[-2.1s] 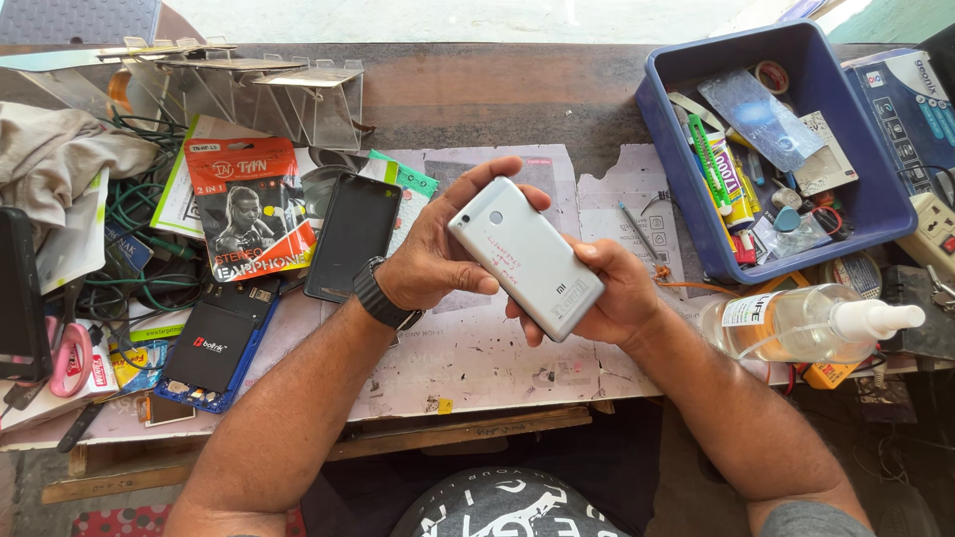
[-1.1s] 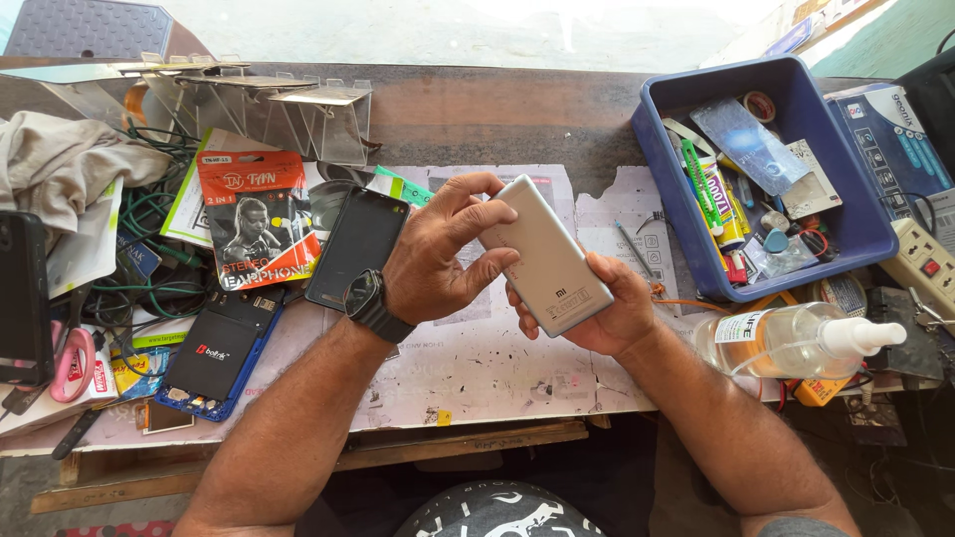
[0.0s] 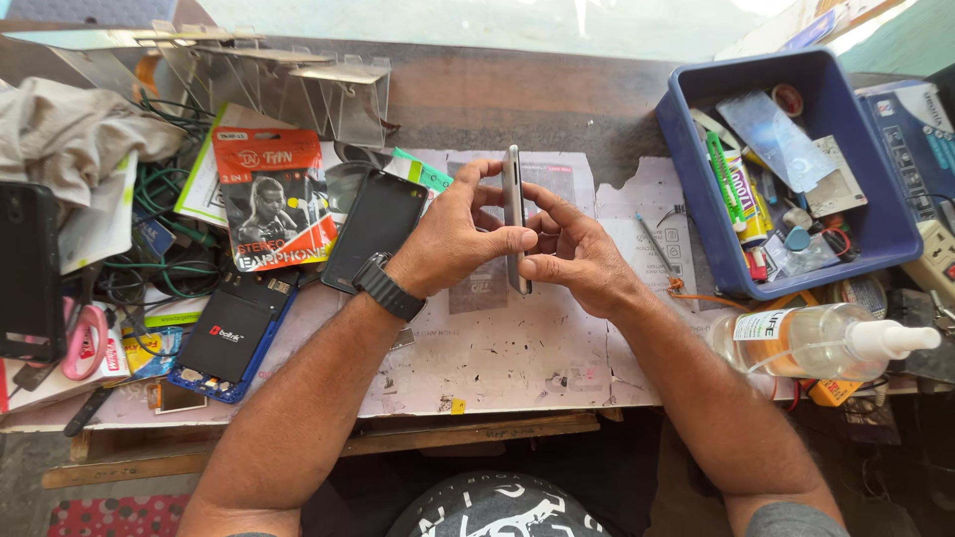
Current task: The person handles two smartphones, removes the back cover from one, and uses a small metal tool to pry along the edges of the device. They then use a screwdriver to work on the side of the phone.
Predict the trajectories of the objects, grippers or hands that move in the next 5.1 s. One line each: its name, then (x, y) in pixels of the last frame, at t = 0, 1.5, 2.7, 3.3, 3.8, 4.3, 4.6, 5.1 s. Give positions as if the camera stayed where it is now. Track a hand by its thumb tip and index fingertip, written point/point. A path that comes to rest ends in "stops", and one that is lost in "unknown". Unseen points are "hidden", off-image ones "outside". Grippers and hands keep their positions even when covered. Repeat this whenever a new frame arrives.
silver Mi smartphone: (516, 219) (523, 233) (513, 235) (504, 228) (496, 225) (492, 230) (493, 245) (500, 237)
left hand: (532, 236)/(507, 163) (526, 277)/(520, 140) (519, 252)/(507, 153) (514, 242)/(518, 179) (504, 232)/(508, 170) (495, 235)/(505, 165) (497, 248)/(505, 176) (508, 244)/(511, 173)
right hand: (525, 264)/(521, 191) (531, 284)/(530, 179) (528, 282)/(517, 179) (522, 261)/(537, 187) (672, 454)/(681, 425) (825, 207)/(825, 188) (773, 207)/(770, 176) outside

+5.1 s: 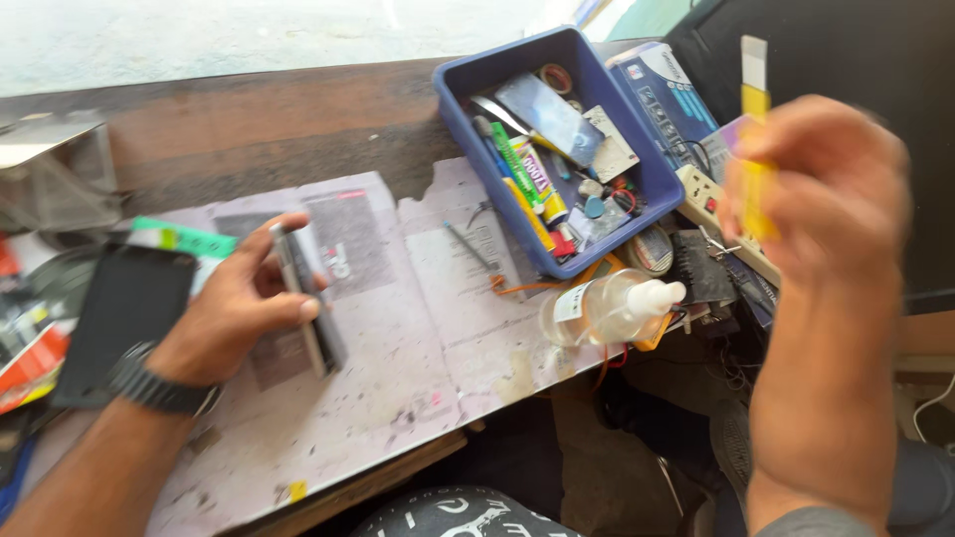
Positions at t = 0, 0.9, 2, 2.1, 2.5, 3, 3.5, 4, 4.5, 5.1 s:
silver Mi smartphone: (307, 298) (325, 310) stops
yellow-handled screwdriver: (755, 142) (393, 250) (385, 274) (385, 279) (392, 270) (383, 275) (386, 267) (389, 270) (407, 238) (420, 221)
left hand: (312, 308)/(304, 222) (329, 318)/(306, 231) (333, 320)/(306, 232) (333, 320)/(306, 231) (333, 320)/(306, 234) (336, 315)/(301, 234) (335, 320)/(308, 231) (337, 321)/(309, 232) (331, 317)/(309, 235) (333, 315)/(305, 232)
right hand: (743, 200)/(741, 157) (372, 259)/(381, 231) (352, 287)/(364, 264) (353, 290)/(362, 269) (368, 282)/(374, 257) (345, 292)/(353, 268) (349, 285)/(356, 262) (351, 287)/(349, 268) (384, 254)/(376, 239) (411, 227)/(403, 212)

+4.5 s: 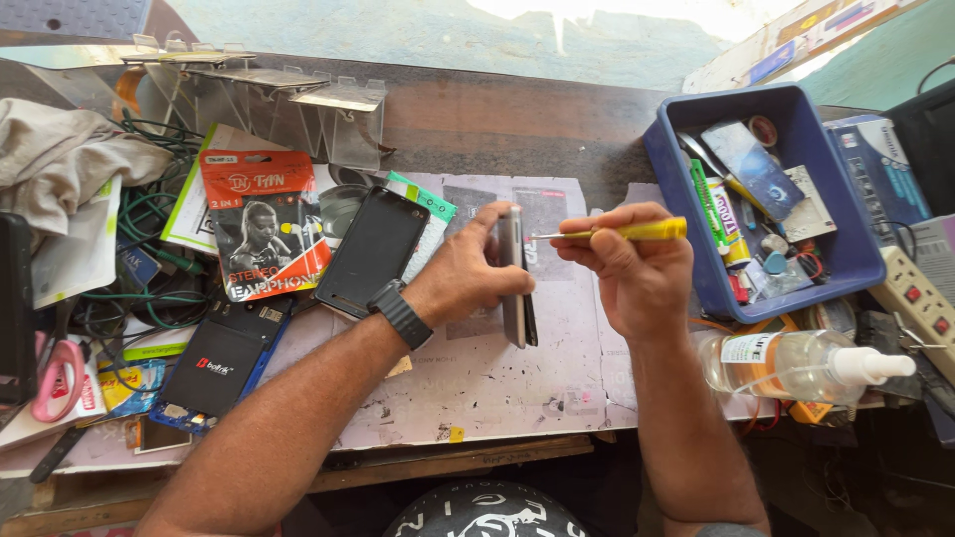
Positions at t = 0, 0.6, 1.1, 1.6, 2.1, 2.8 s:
silver Mi smartphone: (516, 276) (518, 276) (520, 275) (517, 259) (508, 257) (502, 264)
yellow-handled screwdriver: (612, 231) (622, 219) (623, 229) (606, 317) (615, 307) (615, 307)
left hand: (524, 283)/(512, 207) (525, 281)/(509, 204) (525, 278)/(510, 203) (526, 263)/(520, 195) (516, 258)/(517, 194) (508, 261)/(509, 203)
right hand: (604, 238)/(601, 223) (629, 221)/(625, 206) (618, 237)/(630, 218) (581, 347)/(604, 314) (695, 401)/(709, 387) (736, 220)/(741, 188)

